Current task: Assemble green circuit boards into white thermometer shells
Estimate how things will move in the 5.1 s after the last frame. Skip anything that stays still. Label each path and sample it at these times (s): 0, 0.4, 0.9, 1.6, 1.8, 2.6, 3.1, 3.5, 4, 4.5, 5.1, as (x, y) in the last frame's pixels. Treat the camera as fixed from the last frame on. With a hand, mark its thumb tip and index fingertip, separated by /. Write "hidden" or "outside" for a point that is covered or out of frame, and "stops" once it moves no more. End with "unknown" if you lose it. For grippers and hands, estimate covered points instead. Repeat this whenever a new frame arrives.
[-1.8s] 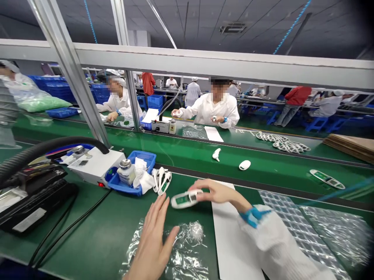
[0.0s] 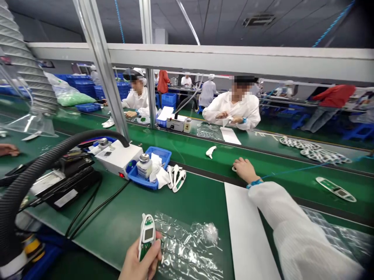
white thermometer shell with green circuit board: (147, 237) outside outside outside outside outside outside outside hidden outside hidden
white thermometer front cover with buttons: (236, 167) (188, 257) outside outside outside outside outside outside outside outside outside
left hand: (160, 236)/(160, 238) (164, 274)/(164, 271) outside outside outside outside outside outside outside outside outside
right hand: (234, 166)/(233, 167) (191, 227)/(187, 214) (154, 249)/(153, 257) (143, 263)/(142, 279) (145, 263)/(144, 279) (138, 274)/(146, 279) outside (25, 277)/outside outside outside outside

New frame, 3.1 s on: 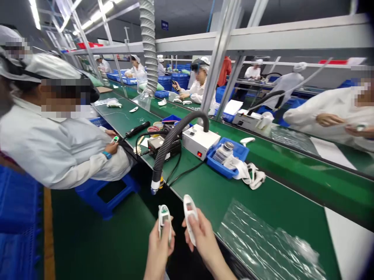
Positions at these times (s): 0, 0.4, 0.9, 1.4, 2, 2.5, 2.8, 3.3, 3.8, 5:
white thermometer shell with green circuit board: (164, 223) (141, 214) (141, 212) (158, 221) (176, 238) (190, 241) (200, 241) outside outside outside
white thermometer front cover with buttons: (191, 219) (150, 208) (147, 207) (194, 234) (210, 259) (207, 252) (215, 248) outside outside outside
left hand: (171, 218)/(174, 218) (137, 201)/(148, 205) (135, 200)/(148, 205) (156, 206)/(166, 211) (173, 223)/(180, 219) (201, 240)/(195, 226) (212, 241)/(204, 226) unknown
right hand: (188, 212)/(183, 213) (156, 192)/(149, 207) (154, 193)/(147, 204) (200, 220)/(187, 234) (217, 246)/(198, 251) (206, 259)/(197, 235) (211, 260)/(203, 237) outside/(266, 255) outside outside

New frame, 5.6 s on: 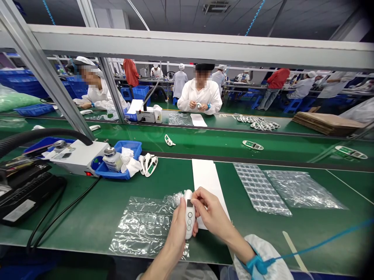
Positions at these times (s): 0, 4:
left hand: (183, 195)/(198, 214) (175, 225)/(175, 218)

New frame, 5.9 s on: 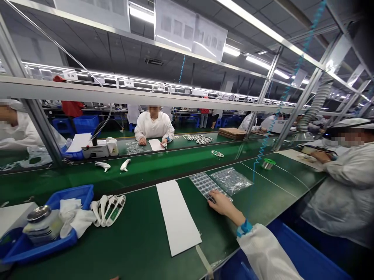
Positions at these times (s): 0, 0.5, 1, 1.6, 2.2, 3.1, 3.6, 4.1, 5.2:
clear sheet of square screen covers: (207, 187) (208, 183) outside outside outside outside outside outside outside
right hand: (209, 200)/(208, 195) (213, 187)/(210, 186) outside (150, 263)/(145, 252) (127, 271)/(131, 277) (115, 265)/(117, 263) outside/(128, 275) outside outside

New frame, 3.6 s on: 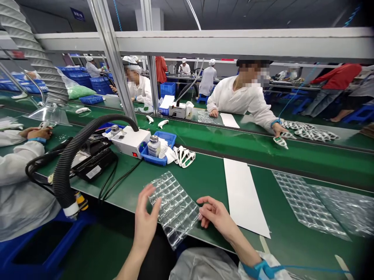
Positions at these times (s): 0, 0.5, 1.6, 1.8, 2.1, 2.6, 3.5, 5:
clear sheet of square screen covers: (174, 208) (171, 202) stops
left hand: (164, 200)/(158, 192) (188, 226)/(191, 231) (184, 225)/(185, 235) (185, 223)/(186, 229) (188, 222)/(190, 228) (184, 214)/(185, 222) (185, 224)/(189, 230) (185, 224)/(187, 231)
right hand: (198, 206)/(197, 203) (203, 212)/(203, 214) (190, 218)/(192, 229) (190, 218)/(192, 228) (190, 220)/(192, 230) (189, 224)/(193, 233) (192, 224)/(194, 234) (189, 222)/(195, 231)

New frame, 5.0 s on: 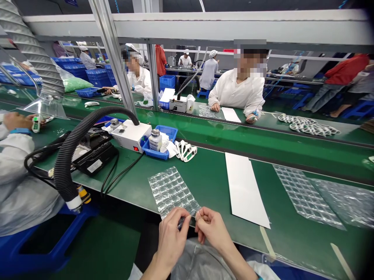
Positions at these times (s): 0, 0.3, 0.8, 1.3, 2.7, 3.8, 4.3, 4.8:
clear sheet of square screen covers: (173, 195) (173, 196) (173, 196) (173, 196) (173, 195) (181, 192) stops
left hand: (188, 216)/(190, 223) (188, 217)/(191, 222) (188, 219)/(191, 224) (189, 220)/(192, 224) (187, 181)/(192, 176) (205, 195)/(207, 199) (200, 180)/(199, 182) (193, 184)/(198, 179)
right hand: (192, 214)/(197, 222) (195, 216)/(199, 223) (197, 217)/(198, 223) (198, 221)/(197, 225) (204, 205)/(205, 208) (214, 206)/(213, 206) (213, 197)/(207, 198) (193, 214)/(187, 208)

